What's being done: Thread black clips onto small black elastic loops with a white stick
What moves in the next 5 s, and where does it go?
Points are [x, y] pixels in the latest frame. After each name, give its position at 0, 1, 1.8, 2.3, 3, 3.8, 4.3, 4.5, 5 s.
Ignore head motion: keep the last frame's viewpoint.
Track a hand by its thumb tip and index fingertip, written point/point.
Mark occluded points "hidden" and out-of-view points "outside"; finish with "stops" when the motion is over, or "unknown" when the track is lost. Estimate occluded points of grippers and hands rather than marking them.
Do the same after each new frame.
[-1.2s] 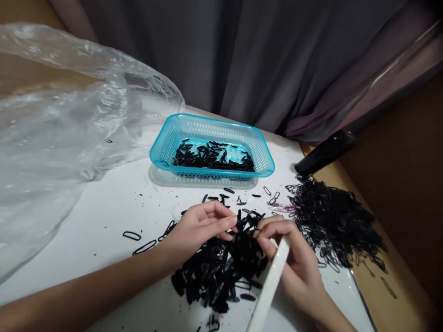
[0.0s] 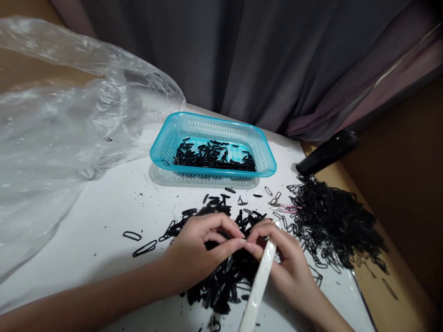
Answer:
white stick tool: [259, 281] [253, 301] [255, 288] [252, 291] [282, 286] [350, 282] [338, 279] [331, 274] [290, 287]
left hand: [244, 241]/[241, 245] [241, 208]/[233, 215] [245, 233]/[242, 233] [242, 237]/[240, 240] [237, 208]/[233, 210] [235, 214]/[236, 207] [251, 257]/[253, 248] [252, 248]/[250, 249] [248, 246]/[243, 255]
right hand: [248, 246]/[249, 249] [247, 279]/[241, 291] [245, 243]/[247, 240] [248, 251]/[245, 255] [258, 235]/[258, 242] [286, 214]/[280, 221] [275, 228]/[272, 229] [274, 221]/[272, 220] [254, 241]/[255, 248]

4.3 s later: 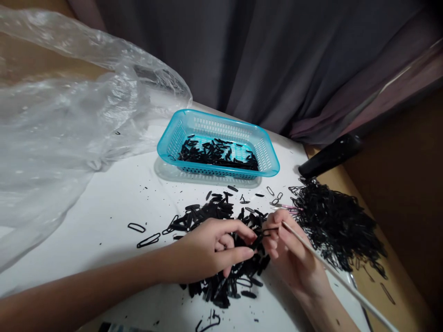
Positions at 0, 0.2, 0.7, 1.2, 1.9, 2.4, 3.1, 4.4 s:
white stick tool: [339, 277] [332, 272] [290, 283] [263, 263] [277, 286] [270, 289] [286, 281] [253, 288]
left hand: [253, 253]/[254, 245] [254, 244]/[251, 246] [250, 242]/[245, 251] [246, 239]/[239, 249] [237, 238]/[238, 251] [237, 243]/[237, 254] [244, 234]/[241, 242] [238, 235]/[236, 247]
right hand: [278, 225]/[275, 227] [277, 219]/[274, 219] [257, 237]/[257, 244] [261, 231]/[265, 225] [249, 239]/[243, 236] [254, 239]/[251, 241] [251, 233]/[250, 237] [251, 244]/[242, 228]

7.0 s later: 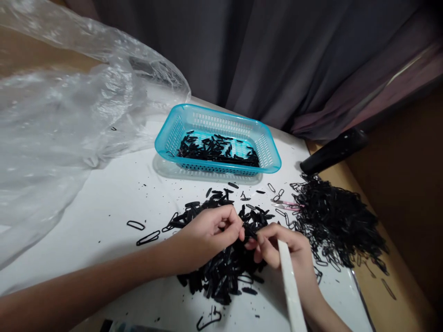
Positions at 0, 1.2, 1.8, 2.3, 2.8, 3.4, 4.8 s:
white stick tool: [291, 286] [303, 282] [292, 283] [310, 279] [343, 270] [313, 272] [290, 282]
left hand: [245, 228]/[238, 238] [245, 226]/[238, 243] [241, 243]/[239, 255] [254, 237]/[244, 254] [250, 239]/[241, 258] [248, 242]/[251, 231] [240, 232]/[243, 239]
right hand: [253, 241]/[252, 251] [255, 243]/[253, 259] [239, 254]/[242, 263] [257, 243]/[258, 254] [288, 216]/[287, 225] [256, 228]/[257, 243] [246, 239]/[246, 244]

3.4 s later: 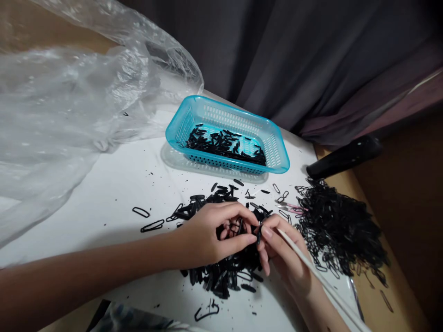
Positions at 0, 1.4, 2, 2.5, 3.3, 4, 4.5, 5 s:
white stick tool: [320, 277] [294, 284] [317, 280] [332, 270] [322, 274] [310, 273] [267, 272] [330, 277]
left hand: [253, 239]/[256, 229] [245, 229]/[248, 236] [248, 240]/[250, 249] [254, 273]/[249, 286] [253, 230]/[251, 220] [251, 211]/[253, 205] [250, 220]/[261, 211] [257, 244]/[255, 239]
right hand: [262, 227]/[261, 242] [250, 237]/[250, 241] [254, 231]/[253, 246] [273, 215]/[270, 227] [271, 215]/[270, 227] [272, 219]/[268, 218] [265, 235]/[260, 237] [293, 218]/[306, 227]

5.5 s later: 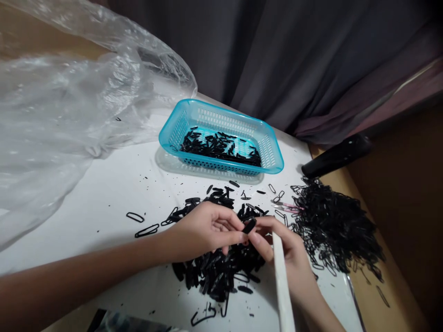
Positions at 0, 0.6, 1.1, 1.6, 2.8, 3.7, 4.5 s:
white stick tool: [282, 279] [284, 282] [252, 294] [294, 281] [302, 281] [285, 285] [299, 281]
small black oval clip: [249, 226] [256, 232] hidden hidden hidden hidden hidden
left hand: [249, 241]/[243, 241] [243, 242]/[241, 247] [231, 250]/[229, 259] [257, 250]/[243, 249] [249, 220]/[243, 230] [243, 240]/[219, 229] [236, 233]/[238, 223]
right hand: [249, 236]/[248, 231] [250, 234]/[253, 241] [252, 241]/[252, 246] [249, 248]/[261, 244] [246, 265]/[253, 245] [249, 244]/[248, 238] [263, 232]/[263, 227]

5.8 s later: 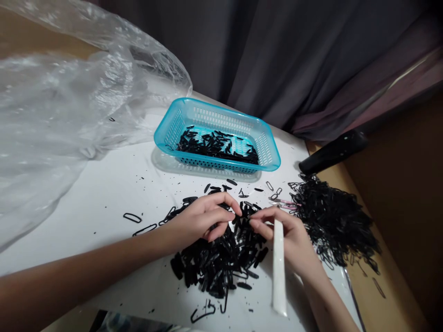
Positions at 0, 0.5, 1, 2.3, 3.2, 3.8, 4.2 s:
white stick tool: [279, 266] [426, 274] [272, 278] [261, 279] [261, 281] [273, 279] [297, 277]
left hand: [237, 213]/[239, 218] [237, 215]/[237, 218] [245, 227]/[245, 214] [246, 227]/[245, 232] [248, 219]/[236, 231] [250, 272]/[251, 234] [247, 215]/[239, 221]
right hand: [251, 223]/[251, 222] [360, 205]/[386, 210] [240, 244]/[244, 214] [254, 229]/[248, 229] [254, 229]/[249, 231] [267, 223]/[262, 222] [251, 229]/[247, 220]

